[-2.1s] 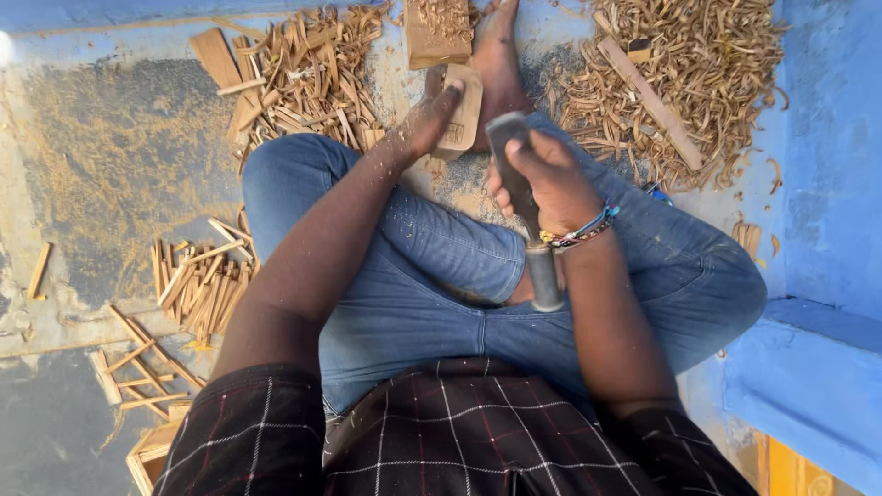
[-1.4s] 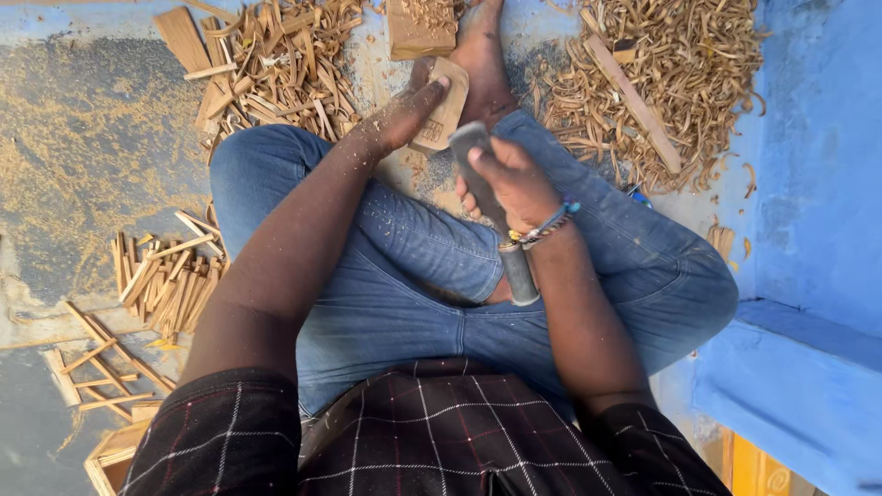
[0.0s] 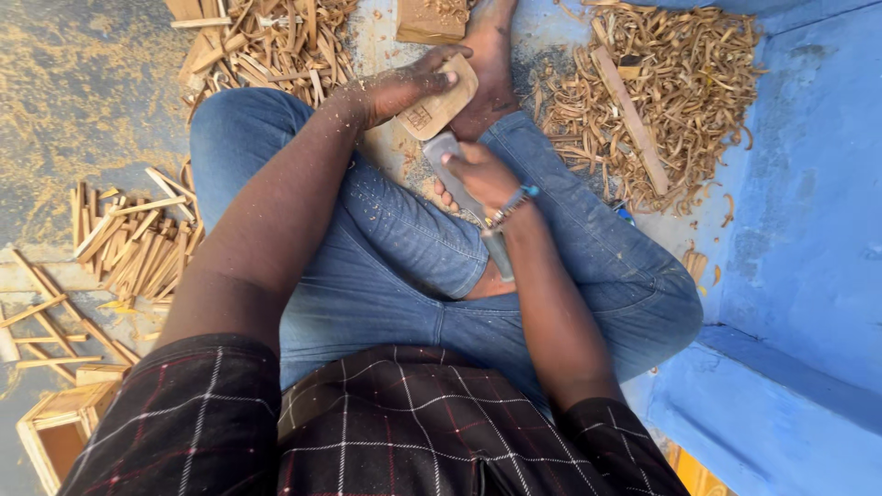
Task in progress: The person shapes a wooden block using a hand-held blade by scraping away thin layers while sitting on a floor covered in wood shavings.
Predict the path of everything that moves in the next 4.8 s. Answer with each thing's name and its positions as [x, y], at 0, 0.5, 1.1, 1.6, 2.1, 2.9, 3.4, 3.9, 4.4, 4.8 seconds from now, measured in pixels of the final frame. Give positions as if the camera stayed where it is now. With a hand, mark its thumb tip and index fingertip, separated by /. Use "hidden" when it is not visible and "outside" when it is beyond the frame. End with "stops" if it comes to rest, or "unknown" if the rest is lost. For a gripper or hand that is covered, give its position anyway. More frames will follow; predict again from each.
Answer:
rounded wooden block: [440, 98] [431, 95] [435, 111] [429, 118] [413, 133] [425, 134] [435, 129] [446, 138] stops
wide metal chisel blade: [467, 201] [478, 190] [476, 191] [472, 208] [475, 212] [475, 207] [486, 212] [485, 205] [481, 197] [467, 198]
left hand: [455, 76]/[470, 49] [452, 88]/[473, 49] [459, 88]/[476, 75] [459, 95]/[471, 81] [447, 136]/[445, 116] [462, 121]/[448, 109] [472, 113]/[451, 99] [466, 104]/[441, 105] stops
right hand: [444, 153]/[434, 158] [459, 146]/[450, 148] [456, 135]/[448, 139] [460, 160]/[449, 162] [447, 157]/[439, 166] [449, 153]/[441, 158] [469, 171]/[458, 177] [466, 157]/[455, 159] [457, 156]/[449, 164] [462, 179]/[452, 183]

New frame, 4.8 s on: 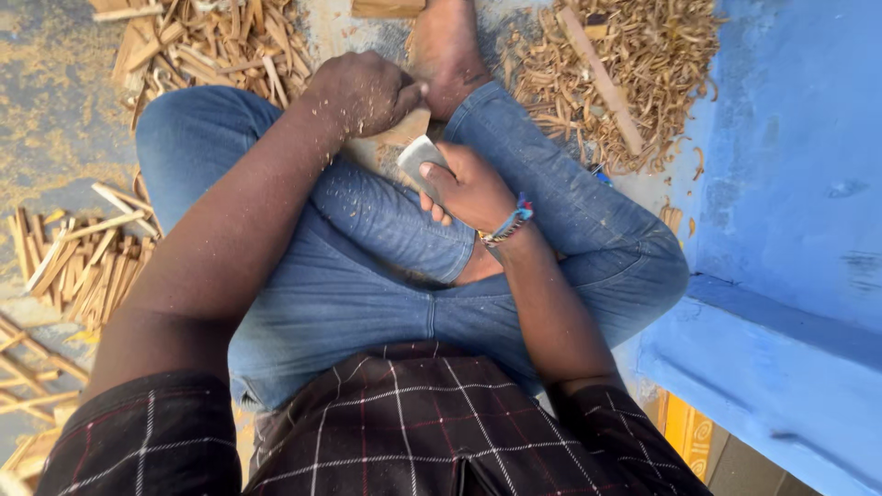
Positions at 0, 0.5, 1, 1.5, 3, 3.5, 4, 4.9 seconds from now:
rounded wooden block: [404, 125] [396, 124] [390, 121] [383, 126] [382, 123] [378, 111] [381, 126] [380, 119]
wide metal chisel blade: [438, 186] [453, 189] [448, 191] [413, 167] [414, 161] [418, 151] [429, 178] [430, 194]
left hand: [420, 84]/[395, 90] [416, 92]/[393, 84] [405, 90]/[390, 88] [396, 88]/[386, 92] [397, 86]/[381, 89] [407, 78]/[380, 82] [394, 86]/[367, 78] [385, 84]/[370, 72]
right hand: [430, 167]/[420, 172] [414, 137]/[414, 138] [407, 143]/[410, 145] [409, 167]/[402, 170] [406, 160]/[397, 165] [411, 140]/[402, 147] [396, 128]/[393, 127] [413, 174]/[405, 180]

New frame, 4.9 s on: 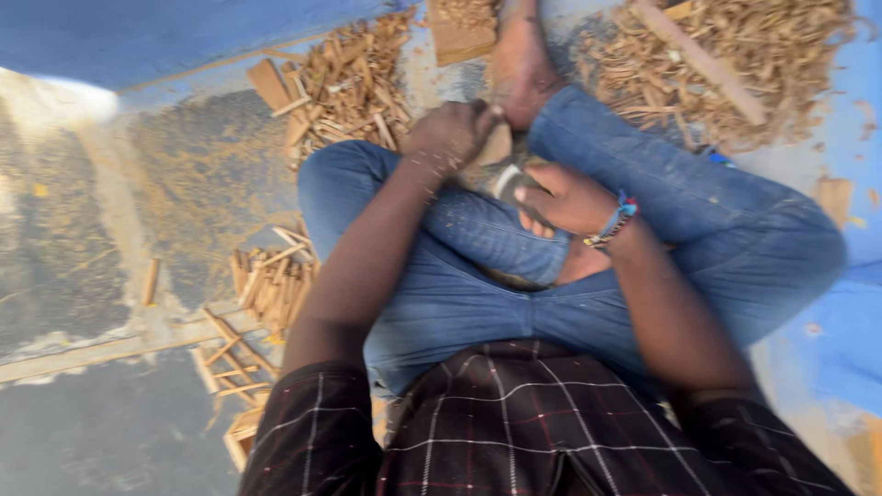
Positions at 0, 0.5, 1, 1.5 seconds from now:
rounded wooden block: [491, 145] [486, 117] [505, 135] [470, 77]
wide metal chisel blade: [540, 203] [632, 131] [603, 151] [568, 137]
left hand: [490, 114]/[479, 108] [436, 85]/[490, 92] [512, 133]/[485, 79] [463, 90]/[417, 56]
right hand: [521, 186]/[516, 193] [688, 81]/[677, 78] [641, 102]/[623, 102] [555, 125]/[556, 121]

